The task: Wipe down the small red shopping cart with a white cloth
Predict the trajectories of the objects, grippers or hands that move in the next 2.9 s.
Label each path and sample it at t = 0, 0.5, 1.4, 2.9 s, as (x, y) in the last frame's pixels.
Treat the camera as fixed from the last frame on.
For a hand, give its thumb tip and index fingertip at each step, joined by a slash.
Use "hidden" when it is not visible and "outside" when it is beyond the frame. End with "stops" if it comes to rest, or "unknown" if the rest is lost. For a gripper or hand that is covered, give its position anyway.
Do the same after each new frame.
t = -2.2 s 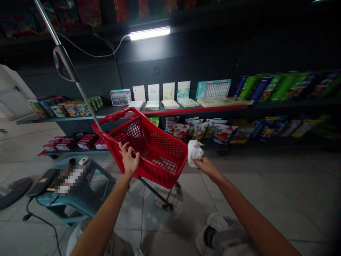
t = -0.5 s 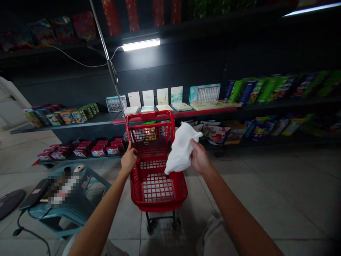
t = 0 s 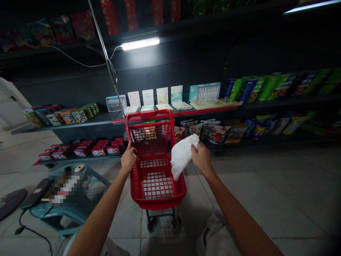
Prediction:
white cloth: (182, 154) (173, 161) (171, 158) (141, 152)
left hand: (134, 154)/(138, 153) (133, 153)/(137, 153) (133, 149)/(131, 142) (132, 151)/(129, 143)
right hand: (190, 146)/(187, 144) (176, 173)/(170, 165) (176, 167)/(174, 158) (140, 143)/(140, 141)

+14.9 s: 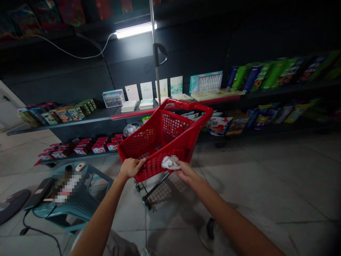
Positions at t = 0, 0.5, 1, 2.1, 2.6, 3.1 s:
white cloth: (170, 163) (178, 165) (144, 179) hidden (184, 152) (194, 137)
left hand: (146, 159)/(140, 170) (147, 160)/(141, 171) (145, 160)/(140, 170) (146, 160)/(141, 170) (136, 158)/(138, 155) (160, 141)/(161, 140)
right hand: (174, 161)/(174, 158) (175, 164)/(174, 163) (145, 179)/(144, 176) unknown

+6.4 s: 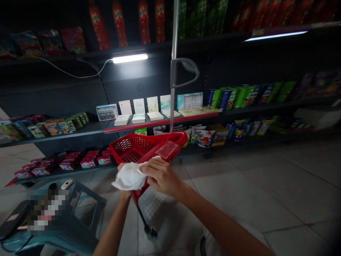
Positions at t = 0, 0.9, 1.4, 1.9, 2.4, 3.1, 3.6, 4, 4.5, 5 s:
small red shopping cart: hidden (143, 165) (138, 168) (129, 164) (130, 164) (131, 167) (130, 162) (129, 168) stops
white cloth: (129, 176) (160, 153) (151, 155) (182, 134) (151, 106) (132, 152) (116, 161) (142, 163) (148, 163) (165, 157)
right hand: (147, 176)/(139, 174) (174, 160)/(164, 156) (162, 162)/(155, 156) (192, 132)/(187, 133) (159, 98)/(150, 99) (133, 155)/(131, 148) (123, 169)/(120, 167) (149, 165)/(144, 162) (157, 165)/(151, 160) (170, 161)/(164, 154)

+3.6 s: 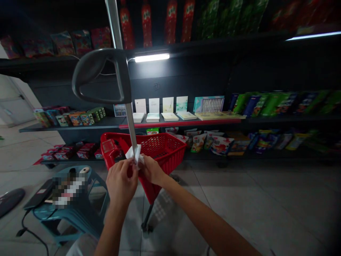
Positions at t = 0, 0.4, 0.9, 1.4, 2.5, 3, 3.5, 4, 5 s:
white cloth: (134, 154) (156, 160) (162, 161) (180, 158) (188, 156) (141, 169) (150, 174) (189, 157) (147, 194)
left hand: (134, 166)/(134, 160) (126, 167)/(125, 165) (130, 168)/(121, 165) (126, 163)/(117, 158) (131, 160)/(124, 158) (136, 159)/(129, 157) stops
right hand: (140, 164)/(137, 161) (163, 164)/(159, 160) (171, 164)/(165, 159) (185, 162)/(178, 155) (185, 160)/(184, 159) (142, 180)/(139, 169) (158, 177)/(150, 173) (188, 162)/(187, 161) (148, 197)/(143, 194)

